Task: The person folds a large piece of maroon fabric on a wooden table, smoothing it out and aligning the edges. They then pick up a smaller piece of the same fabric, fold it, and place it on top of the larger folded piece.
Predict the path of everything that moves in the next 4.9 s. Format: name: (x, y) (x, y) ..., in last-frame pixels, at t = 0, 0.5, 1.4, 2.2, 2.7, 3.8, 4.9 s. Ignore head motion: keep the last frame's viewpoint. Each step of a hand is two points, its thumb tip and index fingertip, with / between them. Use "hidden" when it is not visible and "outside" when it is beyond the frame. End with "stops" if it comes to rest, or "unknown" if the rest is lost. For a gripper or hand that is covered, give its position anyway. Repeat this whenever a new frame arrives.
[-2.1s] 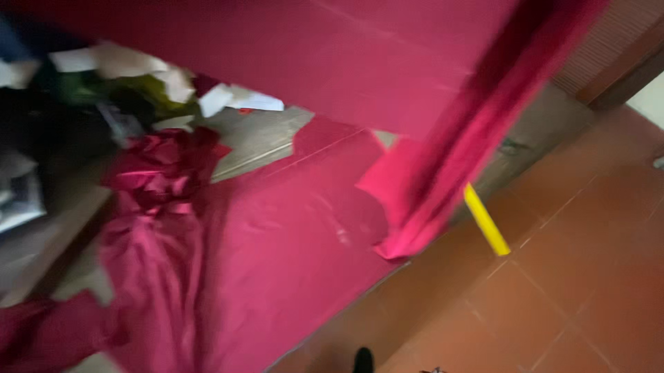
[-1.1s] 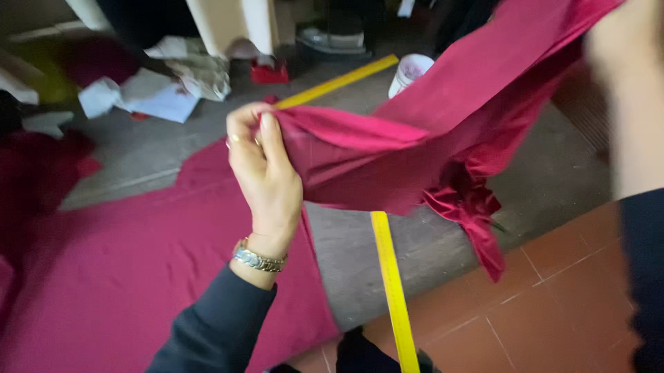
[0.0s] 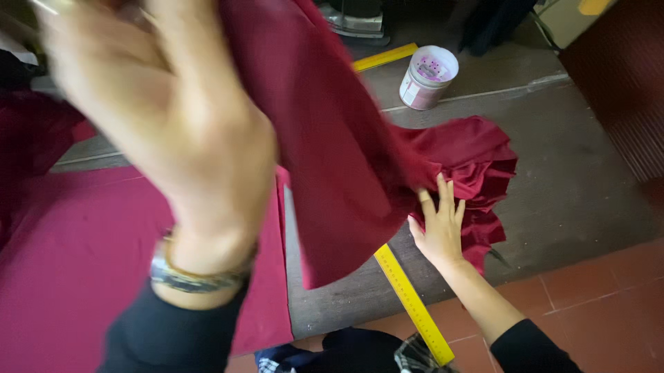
smaller maroon fabric piece: (384, 166) (433, 171) (483, 139) (468, 176) (479, 226) (477, 214) (486, 219)
left hand: (262, 51)/(277, 47) (376, 214)/(383, 211) (432, 58)/(446, 38) (243, 322)/(291, 292) (316, 237)/(318, 231) (355, 248)/(337, 245) (356, 253)/(353, 251)
right hand: (411, 220)/(423, 190) (444, 194)/(450, 178) (445, 183)/(453, 148) (553, 125)/(540, 111) (438, 186)/(427, 180) (355, 239)/(348, 233) (359, 256)/(354, 249)

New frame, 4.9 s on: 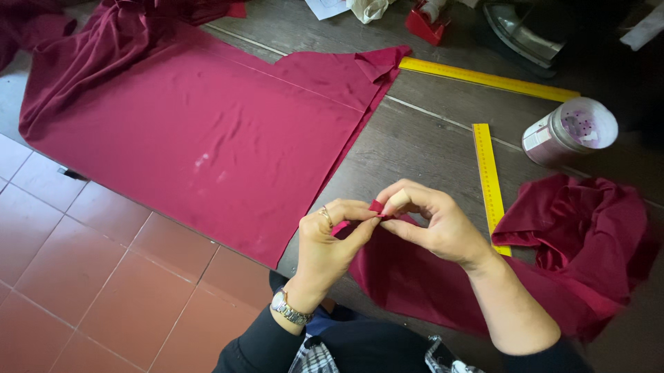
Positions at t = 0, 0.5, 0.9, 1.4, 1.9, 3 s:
left hand: (380, 219)/(379, 215) (376, 221)/(375, 220) (380, 226)/(377, 222) (380, 227)/(376, 222) (386, 235)/(378, 225) (383, 226)/(373, 219)
right hand: (381, 225)/(381, 215) (385, 228)/(390, 230) (388, 227)/(393, 227) (387, 225)/(392, 227) (387, 226)/(393, 229) (388, 226)/(397, 231)

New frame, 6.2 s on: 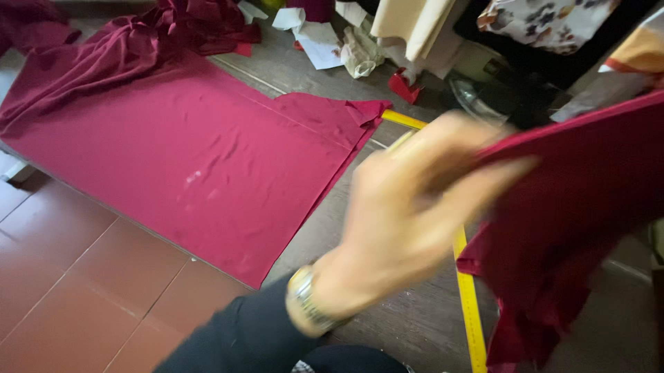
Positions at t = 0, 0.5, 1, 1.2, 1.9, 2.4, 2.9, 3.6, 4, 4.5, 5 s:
smaller maroon fabric piece: (560, 218) (495, 240) (475, 247) (397, 266) (360, 243) (383, 246) (352, 248) stops

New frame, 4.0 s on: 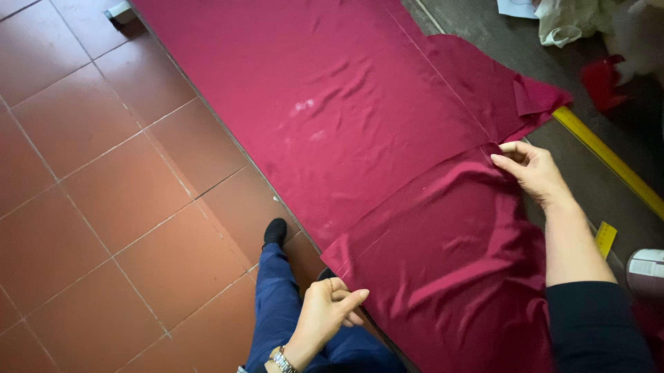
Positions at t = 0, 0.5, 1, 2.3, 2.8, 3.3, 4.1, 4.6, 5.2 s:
smaller maroon fabric piece: (456, 264) (454, 265) (458, 266) (525, 330) (540, 340) (540, 339) (536, 340) (534, 334) (543, 340)
left hand: (368, 292)/(353, 303) (367, 290)/(357, 306) (356, 274)/(353, 294) (503, 213)/(513, 182) (500, 219)/(511, 186) stops
right hand: (493, 159)/(494, 153) (501, 155)/(503, 150) (506, 155)/(510, 149) (557, 300)/(565, 290) (583, 346)/(591, 331) outside (558, 330)/(556, 332) (561, 324)/(564, 320) (563, 322)/(569, 320)

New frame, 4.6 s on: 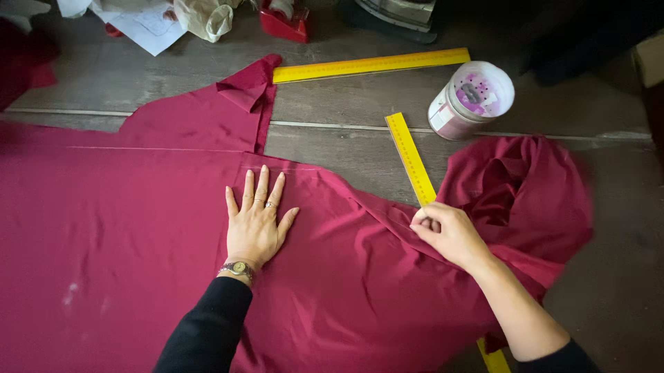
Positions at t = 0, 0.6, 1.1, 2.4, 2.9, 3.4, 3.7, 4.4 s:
right hand: (415, 231)/(414, 225) (402, 239)/(401, 236) (411, 230)/(408, 220) (428, 204)/(430, 196) (424, 195)/(425, 182) (415, 211)/(415, 205) (409, 212)/(417, 196) (418, 208)/(418, 201)

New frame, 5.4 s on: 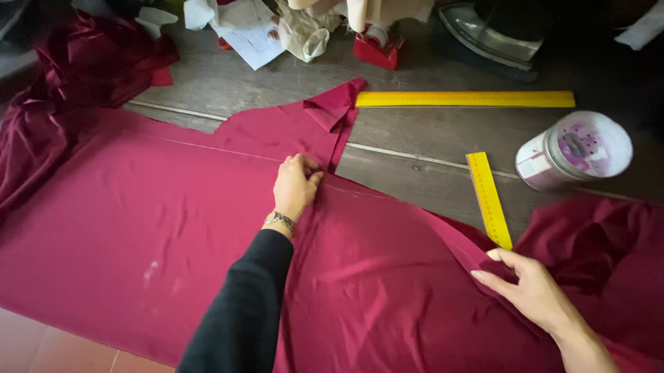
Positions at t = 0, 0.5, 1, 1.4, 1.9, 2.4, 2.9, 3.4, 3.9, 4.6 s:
smaller maroon fabric piece: (441, 290) (432, 282) (432, 280) (430, 274) (432, 273) (435, 274) (436, 278) (446, 286) (456, 296) (468, 314)
left hand: (320, 175)/(314, 169) (317, 178)/(310, 168) (314, 175)/(312, 176) (312, 169)/(310, 170) (313, 169)/(309, 169) (313, 169)/(310, 171) (319, 182)/(316, 183) (340, 219)/(335, 196) (370, 240)/(358, 203) (349, 303)/(346, 267)
right hand: (476, 275)/(480, 259) (477, 276)/(481, 260) (476, 275)/(476, 264) (494, 270)/(495, 273) (502, 263)/(503, 267) (504, 258)/(502, 266) (487, 253)/(484, 252) (486, 266)/(490, 266) (489, 248)/(500, 240) (550, 370)/(546, 359)

